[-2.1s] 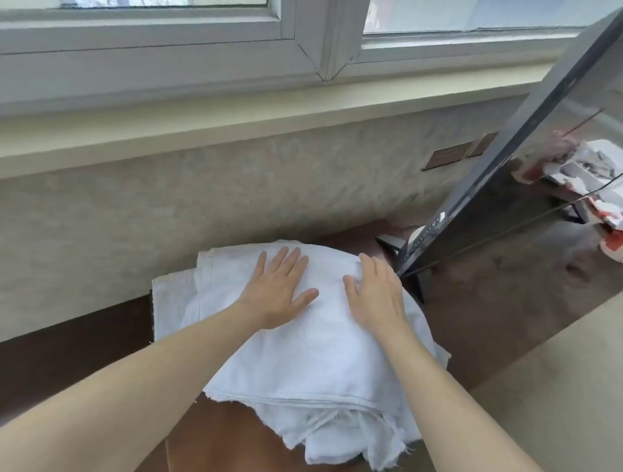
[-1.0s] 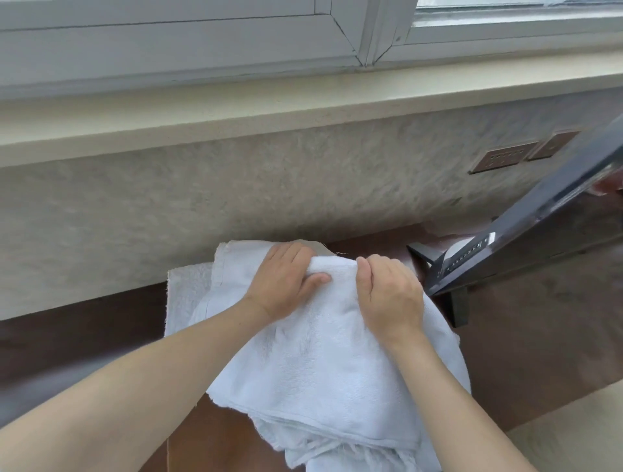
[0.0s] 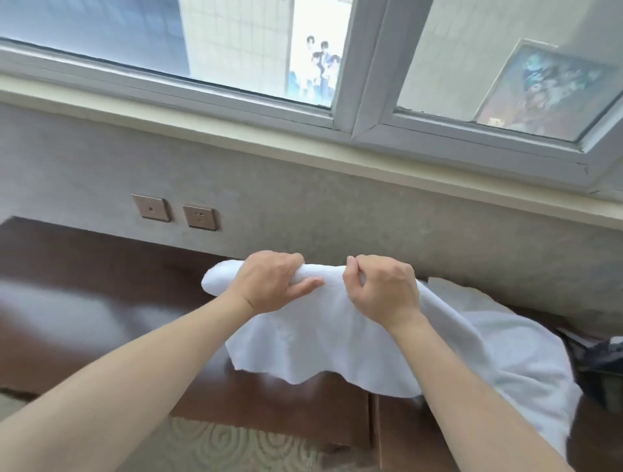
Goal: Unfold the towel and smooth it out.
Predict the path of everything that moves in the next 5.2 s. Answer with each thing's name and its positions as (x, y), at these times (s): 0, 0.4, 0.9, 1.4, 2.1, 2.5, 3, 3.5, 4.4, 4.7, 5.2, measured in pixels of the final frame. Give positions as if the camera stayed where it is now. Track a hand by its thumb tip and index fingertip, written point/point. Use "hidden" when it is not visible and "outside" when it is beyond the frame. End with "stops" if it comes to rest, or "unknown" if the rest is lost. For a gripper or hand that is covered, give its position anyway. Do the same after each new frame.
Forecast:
white embossed towel: (346, 331) (172, 315) (154, 291) (169, 294) (175, 307) (171, 304) (142, 316) (124, 336) (111, 336) (115, 332) (109, 328)
left hand: (321, 275)/(282, 276) (170, 261)/(137, 271) (143, 253)/(122, 258) (131, 284)/(136, 274) (103, 334)/(121, 296) (96, 326)/(101, 317) (50, 338)/(57, 329) (11, 366)/(37, 356) (80, 301)/(83, 289) (71, 291)/(69, 286) (61, 289)/(55, 292)
right hand: (356, 258)/(369, 282) (208, 252)/(228, 273) (168, 255)/(177, 269) (184, 283)/(198, 267) (115, 340)/(132, 314) (129, 331)/(133, 314) (91, 348)/(91, 336) (17, 387)/(64, 358) (80, 291)/(104, 293) (82, 287)/(100, 302) (86, 289)/(93, 291)

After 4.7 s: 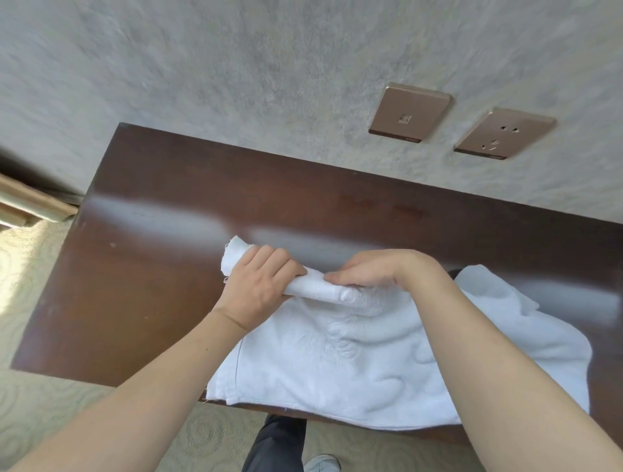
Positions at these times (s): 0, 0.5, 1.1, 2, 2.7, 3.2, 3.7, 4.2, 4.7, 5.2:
white embossed towel: (389, 346) (389, 345) (383, 331) (381, 329) (373, 315) (357, 308) (372, 305) (374, 309) (377, 311) (376, 306)
left hand: (296, 275)/(296, 270) (302, 286)/(280, 281) (320, 250)/(294, 220) (319, 238)/(298, 215) (377, 247)/(366, 208) (429, 284)/(411, 244) (429, 287)/(419, 246) (425, 288)/(415, 244) (425, 284)/(417, 242) (425, 286)/(423, 248)
right hand: (321, 275)/(332, 286) (324, 275)/(336, 280) (332, 226)/(346, 219) (352, 238)/(383, 238) (457, 230)/(454, 247) (478, 260)/(489, 269) (499, 217)/(512, 217) (522, 270)/(550, 254) (550, 289)/(579, 285) (568, 320)/(588, 343)

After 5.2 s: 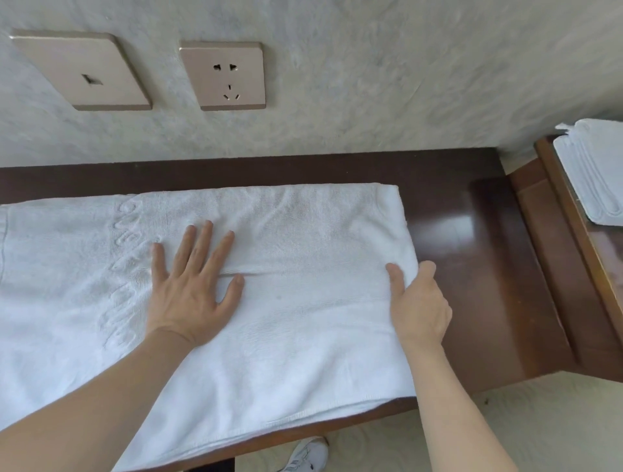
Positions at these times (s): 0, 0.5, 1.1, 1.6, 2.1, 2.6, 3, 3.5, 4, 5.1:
white embossed towel: (209, 311) (216, 307) (227, 313) stops
left hand: (236, 275)/(225, 232) (256, 277)/(240, 235) (393, 223)/(395, 190) (327, 289)/(317, 245) (326, 283)/(309, 239) (326, 281)/(308, 236) (326, 283)/(309, 237) (322, 304)/(316, 267) (204, 336)/(182, 289) (108, 319)/(84, 274)
right hand: (394, 262)/(418, 280) (371, 280)/(393, 255) (374, 282)/(401, 255) (378, 282)/(400, 256) (359, 227)/(369, 195) (345, 267)/(355, 234) (370, 294)/(390, 263) (361, 335)/(375, 299) (361, 335)/(373, 295) (165, 306)/(181, 260)

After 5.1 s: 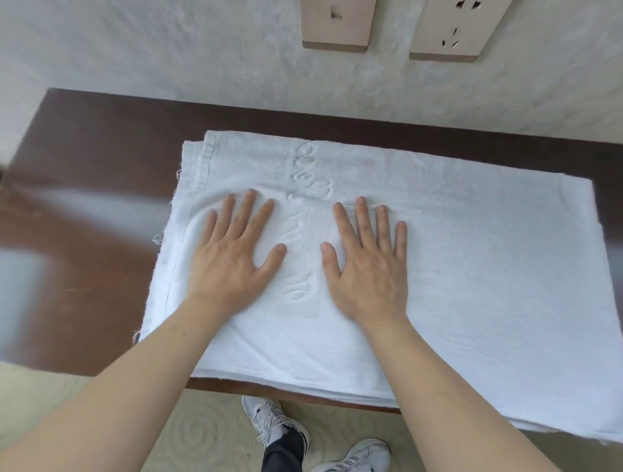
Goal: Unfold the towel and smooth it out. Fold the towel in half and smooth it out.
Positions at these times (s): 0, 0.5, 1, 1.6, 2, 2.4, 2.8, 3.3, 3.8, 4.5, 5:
white embossed towel: (385, 277) (385, 277) (385, 277) (385, 277) (385, 277) (385, 277) (385, 277) (385, 277) (385, 277) (385, 277) (421, 263)
left hand: (278, 244)/(265, 199) (325, 197)/(329, 160) (345, 197)/(356, 166) (223, 205)/(215, 169) (248, 295)/(246, 250) (206, 291)/(198, 248) (223, 312)/(220, 269) (286, 340)/(281, 293) (463, 307)/(456, 256) (604, 220)/(604, 186) (608, 203)/(573, 204)
right hand: (329, 244)/(346, 205) (327, 247)/(344, 208) (334, 247)/(350, 216) (337, 248)/(351, 217) (336, 247)/(350, 217) (261, 289)/(275, 245) (288, 286)/(292, 247) (398, 332)/(420, 289) (535, 326)/(565, 292) (523, 331)/(561, 298) (529, 329)/(562, 298)

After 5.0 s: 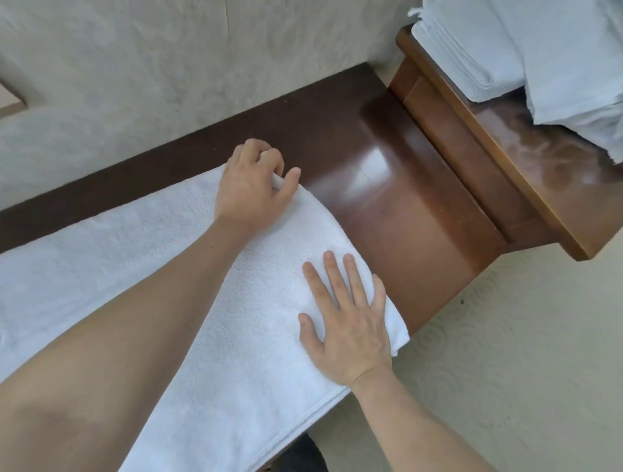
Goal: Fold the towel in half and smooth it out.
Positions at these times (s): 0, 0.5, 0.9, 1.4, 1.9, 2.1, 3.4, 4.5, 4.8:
white embossed towel: (180, 326) (150, 339) (135, 346) (30, 427) outside outside outside outside outside
left hand: (291, 167)/(274, 178) (268, 184)/(237, 169) (247, 175)/(244, 177) (23, 234)/(48, 252) outside outside outside outside outside
right hand: (305, 312)/(314, 264) (310, 306)/(310, 269) (339, 270)/(354, 281) (35, 434)/(150, 422) outside outside outside/(10, 278) outside outside

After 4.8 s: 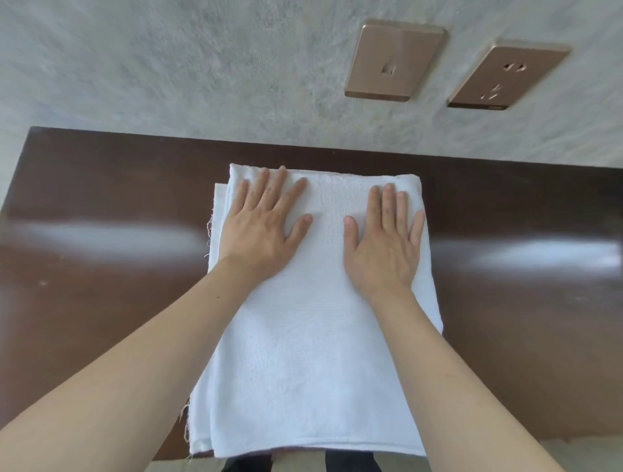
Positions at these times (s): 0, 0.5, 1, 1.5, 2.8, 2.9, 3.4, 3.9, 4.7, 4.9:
white embossed towel: (319, 302) (319, 302) (319, 302) (319, 302) (319, 302) (319, 302) (319, 302) (319, 302) (325, 296) (336, 299)
left hand: (304, 213)/(297, 175) (314, 279)/(307, 235) (324, 310)/(307, 262) (324, 310)/(309, 261) (277, 217)/(262, 181) (269, 185)/(255, 156) (299, 231)/(285, 187) (280, 374)/(260, 326) (322, 298)/(273, 270) (333, 292)/(294, 252)
right hand: (353, 216)/(383, 188) (375, 237)/(395, 208) (347, 283)/(365, 248) (350, 347)/(373, 302) (370, 328)/(396, 290) (372, 325)/(396, 289) (370, 324)/(395, 286) (379, 268)/(388, 268) (332, 197)/(346, 173) (362, 192)/(386, 190)

